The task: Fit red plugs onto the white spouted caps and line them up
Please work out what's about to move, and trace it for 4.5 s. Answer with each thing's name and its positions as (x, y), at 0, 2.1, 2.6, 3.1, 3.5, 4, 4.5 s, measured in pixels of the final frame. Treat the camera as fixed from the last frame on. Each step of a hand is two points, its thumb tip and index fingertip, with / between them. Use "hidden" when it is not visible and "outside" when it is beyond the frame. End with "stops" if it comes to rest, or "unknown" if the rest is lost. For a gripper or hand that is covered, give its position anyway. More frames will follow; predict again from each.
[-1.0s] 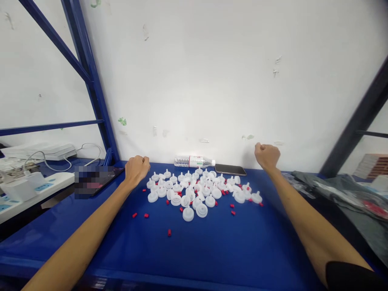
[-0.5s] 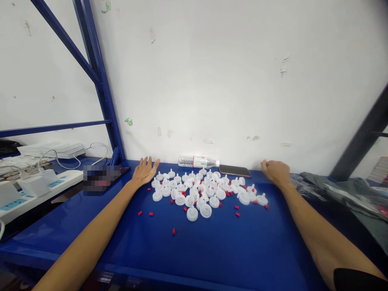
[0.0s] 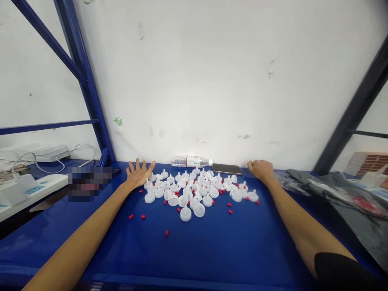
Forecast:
left hand: (149, 169)/(145, 163) (149, 161)/(147, 156) (150, 165)/(148, 158) (151, 167)/(149, 161) (149, 165)/(146, 161) (149, 168)/(146, 163) (150, 169)/(147, 164)

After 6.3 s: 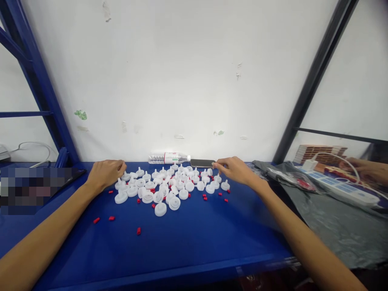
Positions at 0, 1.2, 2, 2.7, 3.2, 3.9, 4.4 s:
white spouted cap: (226, 186) (226, 186) (209, 226) (191, 235) (162, 246) (164, 251) (56, 250)
small red plug: (139, 231) (139, 231) (139, 231) (148, 230) (157, 228) hidden hidden
left hand: (124, 170)/(121, 165) (120, 157)/(120, 154) (130, 177)/(136, 174) (124, 232)/(132, 241) (152, 228)/(160, 229) (165, 241)/(175, 243) (58, 230)/(57, 240)
right hand: (214, 165)/(215, 172) (217, 173)/(228, 178) (207, 214)/(206, 214) (189, 245)/(186, 231) (161, 259)/(155, 242) (164, 262)/(161, 232) (166, 255)/(161, 229)

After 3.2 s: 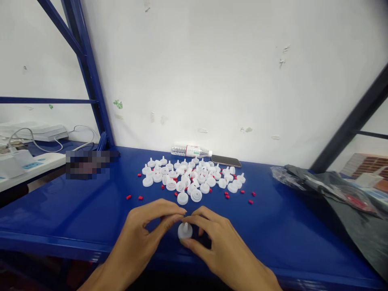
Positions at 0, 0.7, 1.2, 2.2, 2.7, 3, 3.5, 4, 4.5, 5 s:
white spouted cap: (185, 231) (188, 237) (102, 213) hidden (102, 204) stops
white spouted cap: (196, 195) (196, 195) (196, 195) (198, 210) (191, 224) (188, 239) (183, 233) (128, 206) (124, 201) (124, 201)
white spouted cap: (182, 198) (182, 198) (182, 198) (182, 198) (182, 198) (182, 198) (182, 198) (182, 198) (182, 198) (178, 218)
small red plug: (184, 214) hidden hidden hidden (100, 197) stops
small red plug: (129, 197) (129, 197) (129, 197) hidden (155, 200) (185, 221) (160, 210) (139, 201) (121, 193) (121, 193)
left hand: (179, 213)/(186, 216) (190, 228)/(200, 232) (102, 198)/(101, 206) unknown
right hand: (184, 243)/(179, 226) (187, 246)/(184, 219) (189, 241)/(184, 216) (199, 220)/(191, 203) (198, 230)/(188, 234) (193, 241)/(195, 257) (197, 241)/(192, 259) (196, 238)/(182, 234) (180, 222)/(177, 201) (183, 230)/(176, 227)

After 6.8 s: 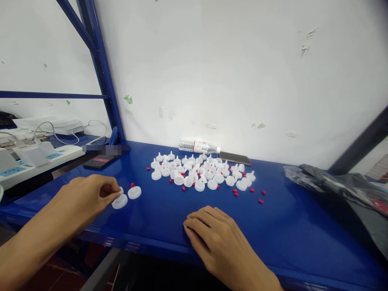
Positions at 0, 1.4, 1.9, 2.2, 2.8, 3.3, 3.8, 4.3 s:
white spouted cap: (119, 201) (128, 183) stops
white spouted cap: (188, 181) (192, 179) (214, 209) (211, 208) (204, 209) (206, 211) (179, 207) (134, 182)
small red plug: (184, 188) (184, 188) (184, 188) (184, 188) (189, 191) (166, 184) (148, 179) (131, 175)
left hand: (120, 190)/(118, 196) (185, 181)/(188, 177) (196, 210)/(207, 202) (175, 188)/(182, 184) (188, 190)/(193, 188) (200, 203)/(205, 204) (177, 200)/(181, 202) (132, 175)/(135, 170)
right hand: (190, 229)/(184, 231) (195, 223)/(189, 229) (205, 211)/(200, 199) (207, 214)/(201, 199) (202, 216)/(197, 201) (201, 220)/(199, 200) (197, 220)/(199, 190) (201, 217)/(197, 196)

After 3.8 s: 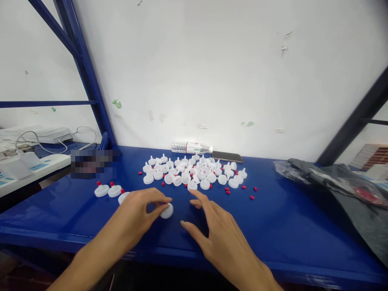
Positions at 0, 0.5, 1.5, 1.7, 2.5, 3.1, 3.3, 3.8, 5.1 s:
white spouted cap: (167, 211) (124, 188) (126, 185) stops
white spouted cap: (149, 179) (149, 179) (193, 219) (192, 219) (193, 219) (189, 222) (169, 217) (120, 193) (122, 193)
white spouted cap: (177, 180) (177, 180) (177, 180) (177, 180) (177, 180) (177, 180) (177, 180) (177, 180) (191, 209)
small red plug: (138, 185) (121, 181) (124, 178) stops
small red plug: (140, 173) (140, 173) (140, 173) hidden hidden hidden hidden (116, 184) (119, 186)
small red plug: (163, 184) (163, 184) (163, 184) (163, 184) (163, 184) (163, 184) (163, 184) (163, 184) (190, 198)
left hand: (168, 203)/(172, 205) (122, 182)/(126, 176) (168, 187)/(167, 183) (141, 168)/(143, 172) (175, 190)/(174, 193) (189, 216)/(193, 218) (171, 208)/(174, 211) (116, 185)/(121, 181) (195, 207)/(189, 202)
right hand: (188, 222)/(190, 192) (192, 219)/(188, 197) (185, 226)/(184, 212) (185, 227)/(183, 216) (184, 227)/(183, 213) (185, 230)/(186, 194) (184, 226)/(187, 194) (186, 220)/(186, 199) (192, 216)/(189, 214)

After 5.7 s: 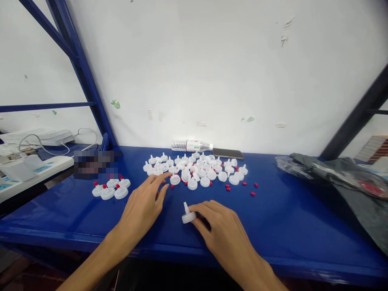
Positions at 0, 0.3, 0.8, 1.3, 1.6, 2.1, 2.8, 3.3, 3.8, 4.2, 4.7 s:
white spouted cap: (189, 216) (189, 217) (188, 217) (185, 223) (184, 225) (185, 224) (143, 196) (141, 190) (135, 191) (130, 193) (124, 194)
small red plug: (164, 182) (164, 182) (171, 190) (180, 200) (179, 211) hidden hidden (137, 183) hidden hidden hidden
left hand: (166, 185)/(170, 173) (163, 184)/(166, 182) (155, 186)/(160, 188) (184, 198)/(185, 202) (185, 205)/(188, 206) (186, 209)/(186, 212) (145, 188)/(146, 191) (140, 182)/(144, 177) (143, 182)/(144, 176) (161, 188)/(164, 190) (135, 174)/(141, 172)
right hand: (194, 216)/(187, 213) (194, 217)/(186, 214) (193, 217)/(186, 214) (190, 221)/(179, 218) (190, 222)/(178, 220) (190, 222)/(179, 218) (193, 215)/(185, 213) (198, 198)/(196, 178) (194, 206)/(194, 189) (192, 207)/(193, 190) (194, 207)/(192, 194)

